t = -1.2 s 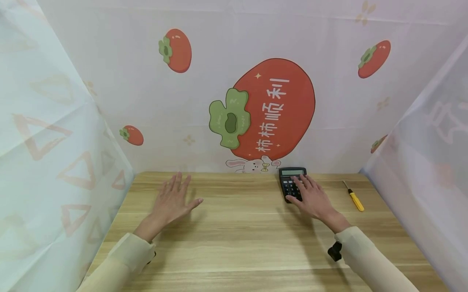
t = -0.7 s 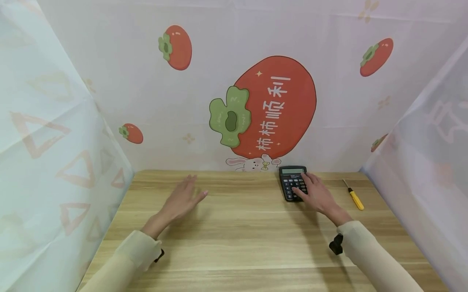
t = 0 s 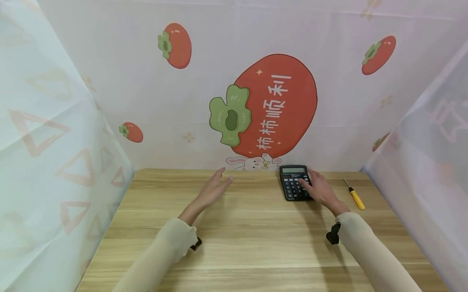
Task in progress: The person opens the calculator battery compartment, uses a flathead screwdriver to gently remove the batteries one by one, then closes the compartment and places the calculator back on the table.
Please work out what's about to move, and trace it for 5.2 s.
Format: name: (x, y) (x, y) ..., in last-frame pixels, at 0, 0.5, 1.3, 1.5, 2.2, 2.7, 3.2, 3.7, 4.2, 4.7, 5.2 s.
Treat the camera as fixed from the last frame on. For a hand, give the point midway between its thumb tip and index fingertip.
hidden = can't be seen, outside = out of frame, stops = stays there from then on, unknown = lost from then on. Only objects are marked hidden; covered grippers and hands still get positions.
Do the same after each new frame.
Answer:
left hand: (224, 172) (246, 171) (270, 174) (273, 176) (288, 179) (285, 180) (284, 181) (283, 181) (281, 184) (279, 184) (276, 184)

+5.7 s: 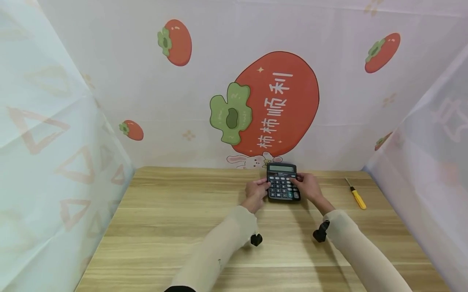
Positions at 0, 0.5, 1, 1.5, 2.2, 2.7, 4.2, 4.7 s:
black desktop calculator: (283, 182) (270, 181) (259, 182) (252, 184) (246, 186) (244, 188) stops
left hand: (267, 182) (255, 181) (243, 183) (235, 186) (229, 187) (227, 188) stops
right hand: (290, 177) (279, 176) (268, 178) (259, 179) (253, 181) stops

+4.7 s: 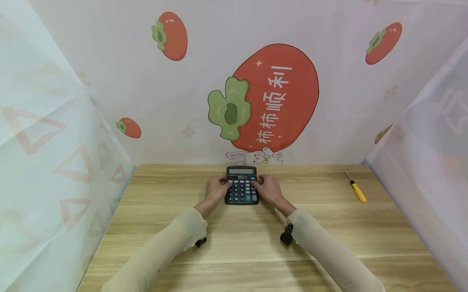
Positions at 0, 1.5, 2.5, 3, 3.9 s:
left hand: (225, 182) (230, 182) (232, 180) (235, 178) (239, 176)

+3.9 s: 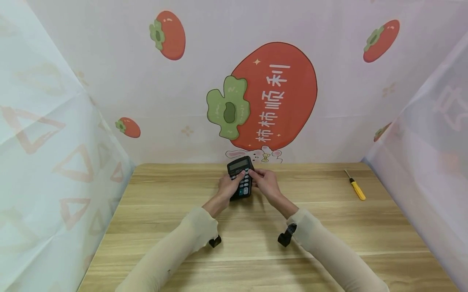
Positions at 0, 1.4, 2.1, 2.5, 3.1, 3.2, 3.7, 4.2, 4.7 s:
black desktop calculator: (241, 178) (239, 177) (240, 180) (242, 181) (244, 182) (245, 183) stops
left hand: (238, 175) (237, 163) (242, 171) (240, 175) (240, 176) stops

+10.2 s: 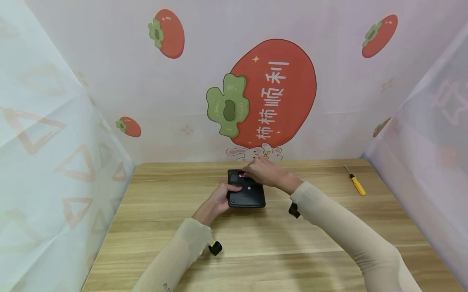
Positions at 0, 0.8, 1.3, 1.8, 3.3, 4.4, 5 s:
black desktop calculator: (246, 188) (245, 189) (244, 189) (243, 189) (235, 187) (233, 186) (231, 187)
small black battery cover: (244, 172) (244, 171) (247, 168) (257, 164) (294, 166) (302, 170) (302, 172)
left hand: (239, 183) (238, 184) (235, 185) (234, 185) (226, 183) stops
right hand: (241, 176) (242, 175) (245, 172) (254, 167) (291, 168) (301, 173) (300, 176)

